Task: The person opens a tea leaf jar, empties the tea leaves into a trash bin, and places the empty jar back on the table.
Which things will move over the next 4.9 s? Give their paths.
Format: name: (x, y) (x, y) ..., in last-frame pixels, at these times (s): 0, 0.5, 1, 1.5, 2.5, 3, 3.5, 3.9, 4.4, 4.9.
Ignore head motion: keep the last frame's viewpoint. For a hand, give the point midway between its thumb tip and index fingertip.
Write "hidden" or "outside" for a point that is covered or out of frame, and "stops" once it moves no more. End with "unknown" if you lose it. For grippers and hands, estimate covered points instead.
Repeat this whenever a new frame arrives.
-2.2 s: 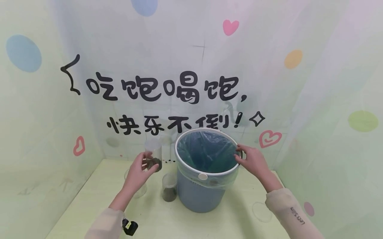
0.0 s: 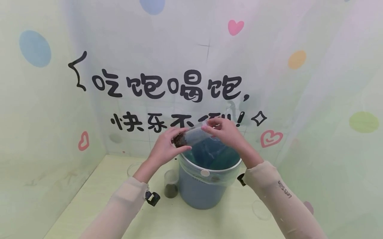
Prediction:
small clear jar lid: (207, 128) (206, 129) (208, 131) (206, 132) (207, 135) stops
left hand: (185, 138) (184, 139) (184, 140) (182, 141) (182, 142) stops
right hand: (198, 127) (198, 127) (198, 127) (197, 131) (196, 132) (196, 133) (197, 127) (196, 133) (197, 134) (196, 136)

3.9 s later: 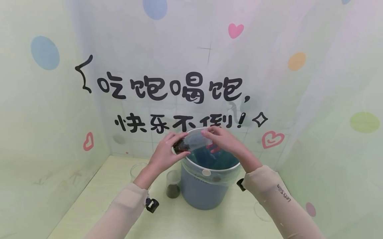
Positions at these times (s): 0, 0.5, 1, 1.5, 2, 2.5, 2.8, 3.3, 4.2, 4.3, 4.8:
small clear jar lid: (209, 136) (208, 137) (207, 137) (207, 138) (208, 138) (207, 138) (207, 136) (223, 125) (235, 127) (237, 127) (246, 133)
right hand: (198, 133) (198, 134) (197, 136) (198, 138) (198, 135) (198, 136) (199, 136) (215, 125) (228, 127) (230, 128) (238, 132)

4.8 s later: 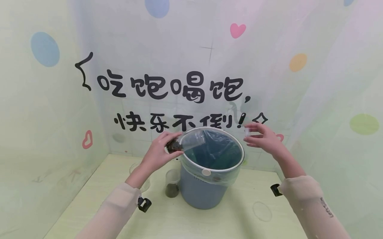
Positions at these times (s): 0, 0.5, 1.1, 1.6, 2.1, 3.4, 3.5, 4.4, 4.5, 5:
small clear jar lid: (247, 133) (252, 139) (255, 152) (252, 164) (250, 173) (241, 199) (241, 200) (245, 207) stops
right hand: (239, 132) (244, 139) (246, 152) (244, 163) (241, 173) (236, 199) (236, 201) (242, 173) (244, 165) (240, 145)

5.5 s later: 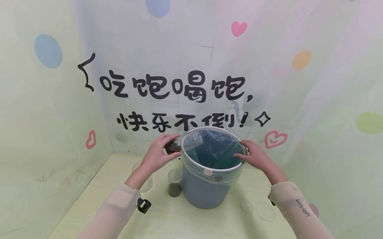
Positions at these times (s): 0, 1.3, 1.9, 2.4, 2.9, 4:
clear plastic tea jar: (184, 143) (192, 94) (200, 85) (202, 95) (202, 95) (201, 100)
left hand: (176, 144) (180, 98) (188, 85) (190, 92) (188, 89) (191, 91)

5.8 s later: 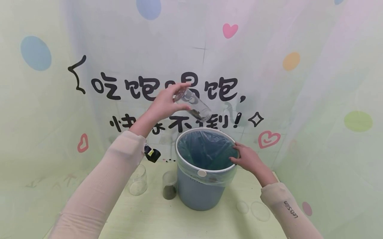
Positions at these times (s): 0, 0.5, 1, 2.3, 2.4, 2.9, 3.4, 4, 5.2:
clear plastic tea jar: (193, 104) (191, 106) (191, 106) (197, 121) (193, 123) (195, 125) (196, 129) (192, 115) (155, 100)
left hand: (186, 96) (185, 98) (185, 98) (193, 114) (193, 116) (192, 118) (192, 122) (179, 118) (153, 107)

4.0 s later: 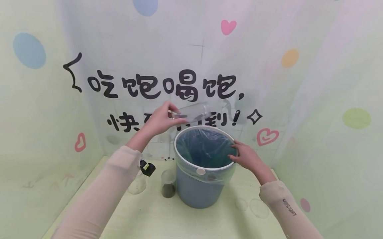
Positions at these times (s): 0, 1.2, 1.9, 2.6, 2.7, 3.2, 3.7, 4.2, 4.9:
clear plastic tea jar: (190, 114) (153, 98) (142, 110) (131, 121) (130, 123) (122, 136) (114, 148) (110, 159) (114, 178)
left hand: (177, 116) (150, 105) (140, 113) (129, 125) (127, 127) (120, 139) (114, 150) (108, 162) (112, 179)

